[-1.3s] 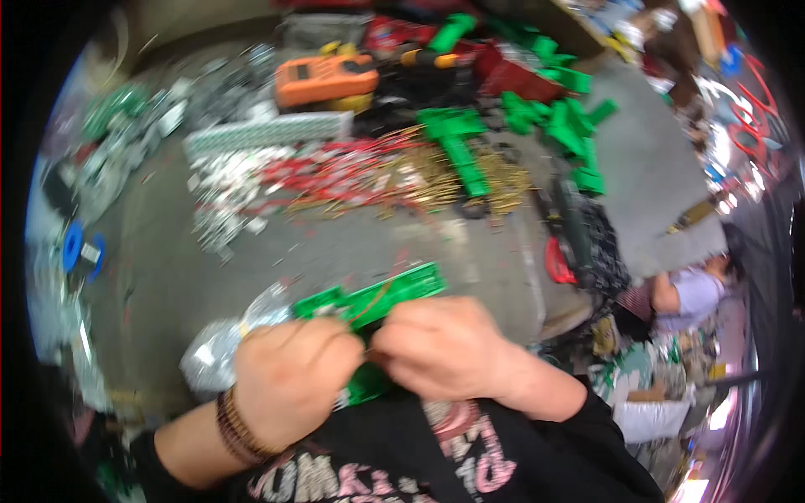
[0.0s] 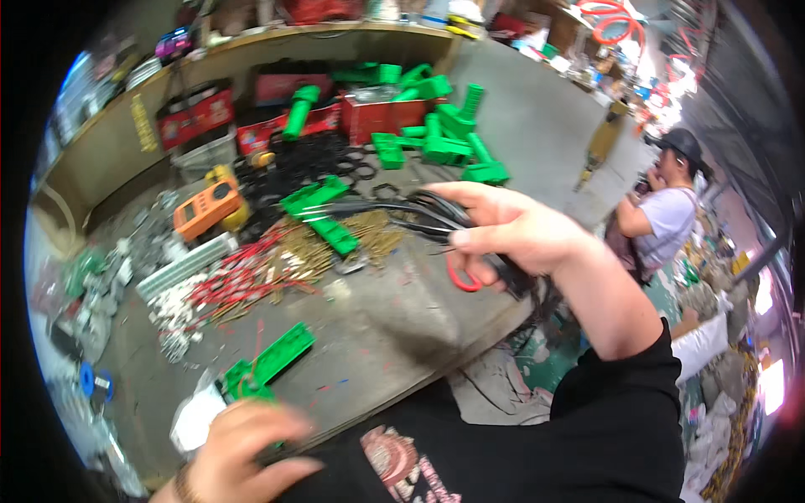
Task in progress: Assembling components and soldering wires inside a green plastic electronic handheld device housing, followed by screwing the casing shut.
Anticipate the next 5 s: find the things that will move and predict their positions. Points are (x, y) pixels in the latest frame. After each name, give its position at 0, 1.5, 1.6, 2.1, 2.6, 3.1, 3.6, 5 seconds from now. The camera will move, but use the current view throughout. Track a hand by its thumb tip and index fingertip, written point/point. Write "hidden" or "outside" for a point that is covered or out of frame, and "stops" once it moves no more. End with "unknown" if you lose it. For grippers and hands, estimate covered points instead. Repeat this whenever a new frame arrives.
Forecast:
black power cord: (443, 216) (414, 270) (413, 271) (408, 275) (372, 280) (369, 283) (373, 285) (362, 281)
small white insulating sleeve: hidden hidden hidden (261, 260) (302, 412) (308, 425) (312, 424) hidden
left hand: (312, 481)/(303, 430) (273, 279)/(265, 277) (276, 274)/(268, 272) (254, 264)/(249, 264) (295, 421)/(291, 406) (299, 429)/(297, 413) (306, 431)/(298, 428) (304, 433)/(285, 450)
right hand: (456, 240)/(423, 194) (352, 412)/(356, 401) (348, 405)/(351, 397) (336, 387)/(322, 379) (322, 409)/(304, 401) (321, 429)/(315, 419) (323, 434)/(320, 423) (331, 419)/(303, 411)

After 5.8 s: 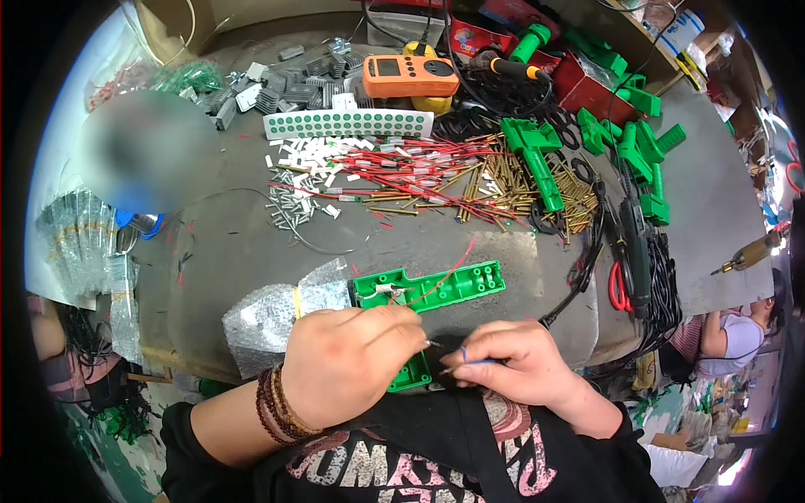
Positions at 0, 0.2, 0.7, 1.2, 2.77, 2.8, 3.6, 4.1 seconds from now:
left hand: (409, 355)/(419, 338) (412, 344)/(409, 336) (416, 342)/(415, 332) (410, 352)/(414, 340) (428, 321)/(425, 269) (429, 300)/(424, 244) (454, 302)/(453, 291) (453, 311)/(458, 298)
right hand: (458, 374)/(450, 367) (442, 344)/(438, 344) (440, 334)/(438, 329) (444, 325)/(450, 316) (475, 335)/(472, 320) (478, 334)/(470, 317) (456, 316)/(468, 304) (473, 296)/(481, 302)

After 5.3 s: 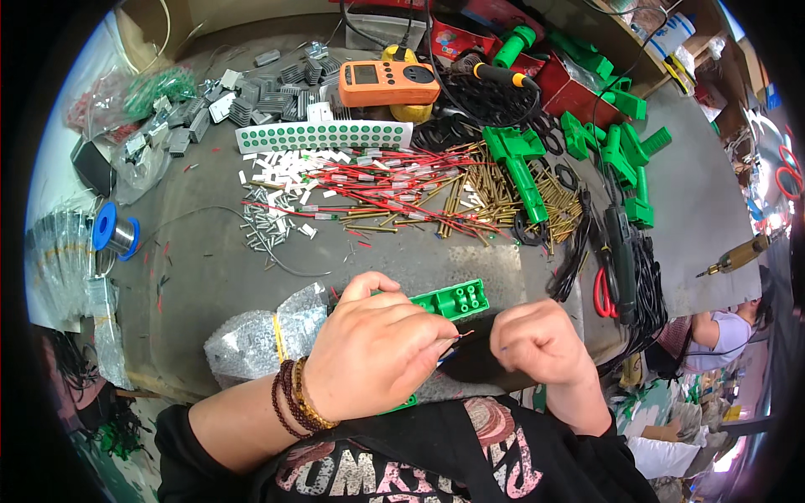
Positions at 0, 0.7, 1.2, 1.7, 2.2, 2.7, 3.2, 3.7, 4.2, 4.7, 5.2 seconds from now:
black power cord: (569, 272) hidden hidden hidden (559, 229) (565, 248) (556, 252) (561, 259) (572, 263) (508, 315) (508, 315)
black and yellow soldering iron: (492, 73) (492, 73) (492, 73) (492, 73) (492, 73) (492, 73) (492, 73) (492, 73) (492, 73) (492, 73) (527, 73)
strand of solder wire: (292, 270) (292, 270) (292, 270) (292, 270) (292, 270) (292, 270) (292, 270) (292, 270) (307, 273) (323, 275) (362, 277)
small white insulating sleeve: hidden hidden (348, 169) (357, 174) (480, 303) (483, 321) (456, 331) (442, 334) (405, 299) stops
red lead wire with indicator light: hidden hidden hidden hidden (436, 283) (425, 253) stops
left hand: (442, 345)/(443, 339) (439, 357)/(454, 338) (444, 359)/(455, 346) (446, 359)/(450, 347) (440, 346)/(443, 334) (438, 346)/(442, 337) (443, 345)/(438, 328) (439, 349)/(444, 318) (353, 393)/(359, 282) (313, 298)/(308, 262) (345, 278)/(341, 275)
right hand: (491, 341)/(510, 351) (342, 197)/(341, 191) (352, 170)/(356, 166) (362, 175)/(361, 171) (489, 314)/(488, 303) (491, 333)/(495, 322) (466, 340)/(468, 320) (462, 342)/(465, 331) (495, 346)/(501, 329) (509, 261)/(509, 243) (558, 77)/(564, 57)

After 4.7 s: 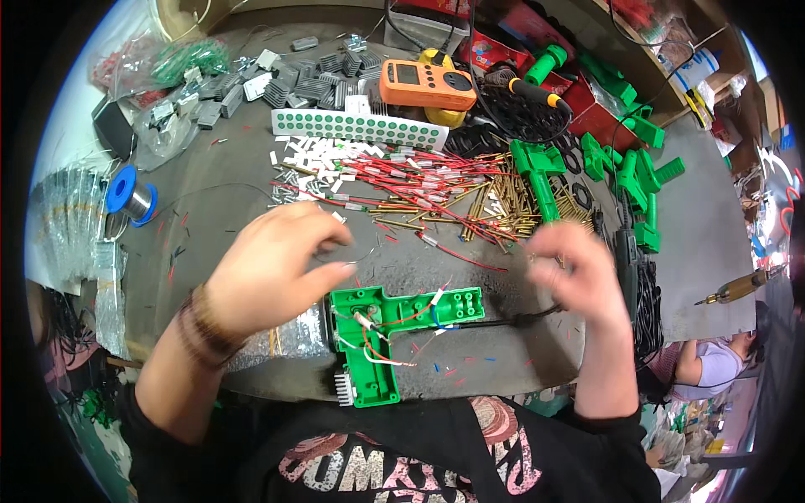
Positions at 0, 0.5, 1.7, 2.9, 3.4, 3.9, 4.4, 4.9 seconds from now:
black and yellow soldering iron: (527, 91) (570, 97) (533, 244) (540, 269) (547, 260) (549, 258) (560, 279) (523, 278)
strand of solder wire: (356, 262) (403, 267) (307, 210) (331, 283) (330, 261) (337, 258) (352, 362) (238, 295)
left hand: (340, 283)/(339, 247) (381, 266)/(379, 263) (412, 273)/(411, 265) (367, 320)/(358, 300) (364, 294)/(354, 278) (368, 284)/(359, 271) (323, 359)/(328, 358) (370, 371)/(368, 367)
right hand: (530, 270)/(532, 253) (598, 104)/(604, 86) (592, 214)/(566, 216) (614, 239)/(582, 228) (623, 239)/(594, 227) (622, 240)/(594, 226) (634, 231)/(604, 219) (600, 218)/(566, 216)

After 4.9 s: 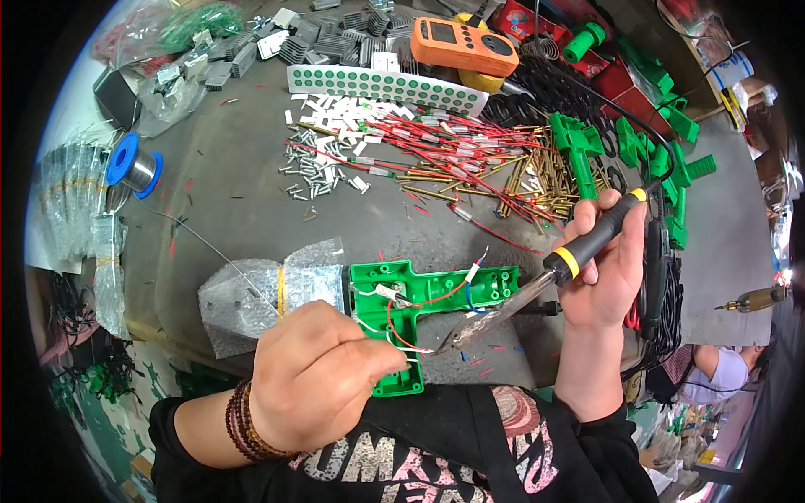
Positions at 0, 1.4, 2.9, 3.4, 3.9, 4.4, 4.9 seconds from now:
black power cord: (548, 308) (548, 308) (593, 264) (595, 269) (603, 278) stops
black and yellow soldering iron: (562, 264) (643, 212) (574, 61) stops
strand of solder wire: (239, 274) (226, 152) stops
small white insulating sleeve: hidden hidden (441, 331) (441, 325) (431, 290) stops
small white insulating sleeve: (472, 273) (472, 273) (476, 296) (486, 292) (449, 233) stops
left hand: (389, 362)/(388, 359) (292, 199)/(286, 105) (389, 344)/(382, 342) (397, 346)/(396, 336) (382, 339)/(387, 313) (311, 343)/(323, 283) (319, 343)/(349, 318)
right hand: (643, 207)/(611, 200) (720, 230)/(697, 194) (457, 341)/(458, 321) (467, 330)/(468, 314) (427, 362)/(413, 341) (393, 361)/(397, 347) (423, 375)/(415, 349)

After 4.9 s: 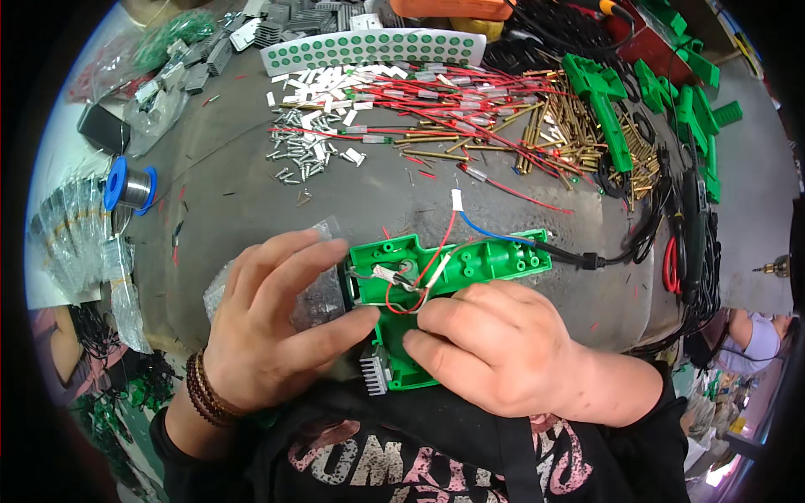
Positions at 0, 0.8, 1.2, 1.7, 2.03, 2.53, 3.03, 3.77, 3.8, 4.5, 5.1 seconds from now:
green housing half with wires and bubble-wrapped end: (407, 274) (410, 279) (401, 270) (413, 235) (401, 280) (404, 292) (401, 289) (401, 289) (401, 289) (402, 282) (402, 279)
black power cord: (639, 239) (639, 239) (639, 239) (639, 239) (647, 222) (645, 200) (646, 209) (643, 219) (646, 220) (637, 228) (637, 228)
small white insulating sleeve: (439, 269) (439, 269) (440, 249) (427, 260) (418, 267) stops
small white insulating sleeve: (457, 200) (457, 200) (453, 182) (426, 193) (403, 202) stops
white sheet of green dot stickers: (374, 49) (374, 49) (374, 49) (374, 49) (374, 49) (374, 49) (388, 49) (385, 59) (390, 58) (367, 51) (367, 51)
small finned aluminium heat sink: hidden hidden hidden hidden hidden hidden hidden hidden hidden (251, 246) (229, 166)
left hand: (330, 336)/(355, 309) (339, 328)/(357, 308) (309, 317)/(313, 250) (332, 380)/(359, 321) (332, 343)/(304, 261) (331, 335)/(310, 262) (385, 77)/(379, 52) (353, 41)/(348, 25) (362, 43)/(355, 25) (271, 280)/(244, 220) (161, 92)/(165, 82)
right hand: (444, 365)/(432, 338) (444, 371)/(439, 351) (507, 310)/(522, 273) (451, 361)/(409, 325) (545, 262)/(555, 222) (546, 238)/(549, 223) (547, 238)/(556, 226) (518, 216)/(529, 205) (517, 214)/(527, 204) (446, 367)/(432, 355) (446, 360)/(428, 349)

